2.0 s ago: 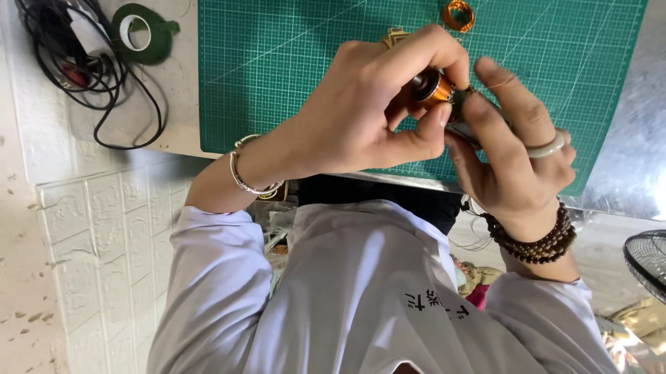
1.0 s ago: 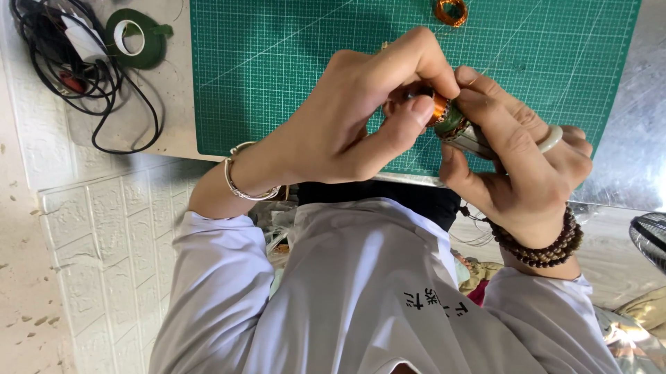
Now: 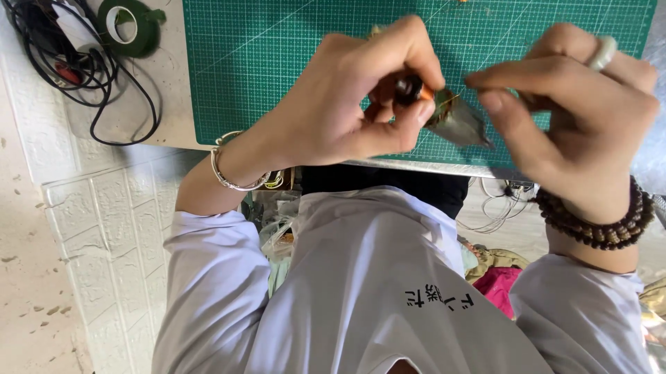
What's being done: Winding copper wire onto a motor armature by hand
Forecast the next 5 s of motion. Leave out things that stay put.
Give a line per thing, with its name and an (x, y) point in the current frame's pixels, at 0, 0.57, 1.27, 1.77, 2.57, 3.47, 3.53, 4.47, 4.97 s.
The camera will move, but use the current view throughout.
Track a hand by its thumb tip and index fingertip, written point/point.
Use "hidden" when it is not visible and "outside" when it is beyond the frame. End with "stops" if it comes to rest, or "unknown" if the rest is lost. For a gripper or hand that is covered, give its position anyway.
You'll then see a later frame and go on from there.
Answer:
motor armature with copper commutator: (450, 115) (457, 91) (435, 112) (431, 110) (446, 115) (441, 122) (442, 123) (422, 118) (440, 161)
thin copper wire strand: (452, 99) (470, 92) (491, 84) hidden hidden hidden hidden hidden (419, 74)
left hand: (425, 103)/(426, 88) (431, 101)/(423, 83) (401, 105)/(397, 91) (400, 108)/(394, 88) (406, 107)/(411, 98) (410, 117)/(408, 108) (410, 119)/(408, 110) (392, 118)/(398, 99) (395, 151)/(414, 132)
right hand: (480, 87)/(477, 81) (447, 107)/(458, 105) (511, 76)/(523, 79) unknown

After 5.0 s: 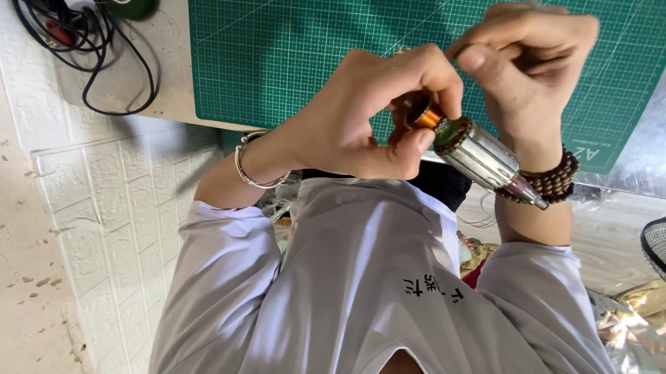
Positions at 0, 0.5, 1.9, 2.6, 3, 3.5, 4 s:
motor armature with copper commutator: (470, 149) (461, 143) (461, 117) (467, 162) (456, 183) (483, 139) (470, 154)
left hand: (420, 135)/(444, 115) (416, 134)/(430, 108) (429, 110)/(441, 92) (444, 160)/(462, 132) (439, 181)/(451, 143) (465, 131)/(451, 124) (444, 139)/(448, 114)
right hand: (460, 49)/(459, 56) (482, 33)/(477, 40) (444, 135)/(467, 93) (450, 183)/(461, 128) (441, 188)/(452, 152) (468, 141)/(489, 105) (451, 158)/(487, 137)

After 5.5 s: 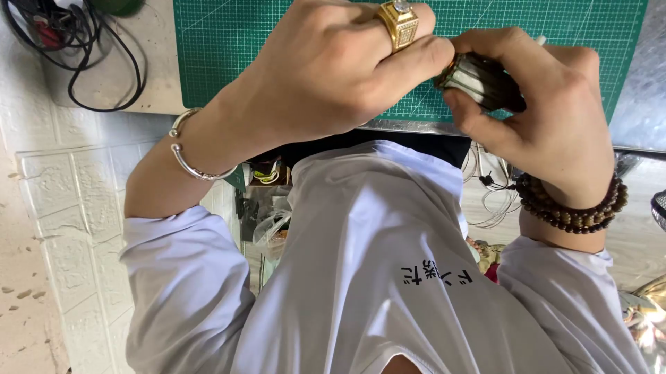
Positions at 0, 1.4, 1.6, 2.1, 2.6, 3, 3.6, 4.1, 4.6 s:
motor armature with copper commutator: (470, 78) (458, 136) (465, 138) (465, 144) (461, 145) (460, 146) (505, 72) (498, 75) (482, 88)
thin copper wire strand: hidden (439, 96) (442, 90) (439, 95) (438, 97) (415, 49) hidden hidden (383, 58)
left hand: (423, 26)/(402, 65) (435, 63)/(428, 73) (438, 62)/(429, 74) (441, 68)/(431, 77) (441, 72)/(429, 78) (430, 69)/(421, 75) (441, 67)/(433, 62) (455, 77)/(444, 74) (453, 97)/(452, 103)
right hand: (457, 88)/(459, 54) (443, 156)/(451, 129) (445, 155)/(445, 149) (444, 172)/(441, 153) (437, 168)/(438, 157) (443, 179)/(448, 137) (534, 59)/(530, 34) (530, 64)/(517, 44) (496, 82)/(491, 55)

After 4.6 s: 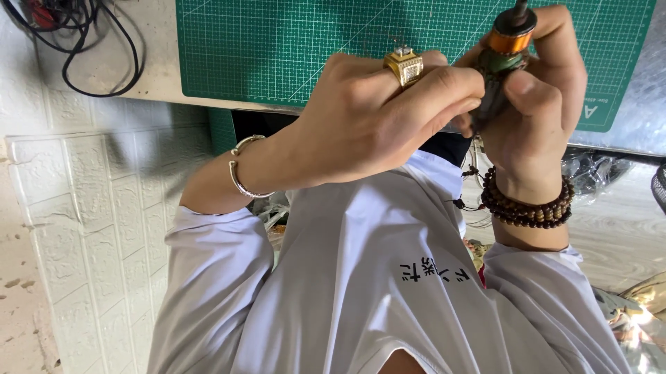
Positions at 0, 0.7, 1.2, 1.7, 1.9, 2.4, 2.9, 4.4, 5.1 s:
motor armature with copper commutator: (496, 80) (495, 90) (498, 91) (492, 97) (489, 92) (485, 96) (480, 82) (458, 114) (420, 96)
thin copper wire strand: (399, 44) (404, 50) (405, 53) (408, 56) (406, 54) (406, 54) (393, 50) hidden hidden
left hand: (470, 86)/(468, 92) (472, 109)/(481, 112) (468, 109)/(478, 119) (455, 112)/(478, 126) (460, 113)/(476, 123) (462, 116)/(473, 126) (459, 110)/(458, 95) (425, 62)/(406, 83) (441, 33)/(437, 34)
right hand: (512, 73)/(506, 46) (510, 88)/(509, 61) (499, 93)/(484, 71) (501, 97)/(460, 88) (496, 99)/(453, 79) (500, 104)/(461, 90) (498, 80)/(464, 50) (416, 122)/(449, 122) (417, 81)/(403, 96)

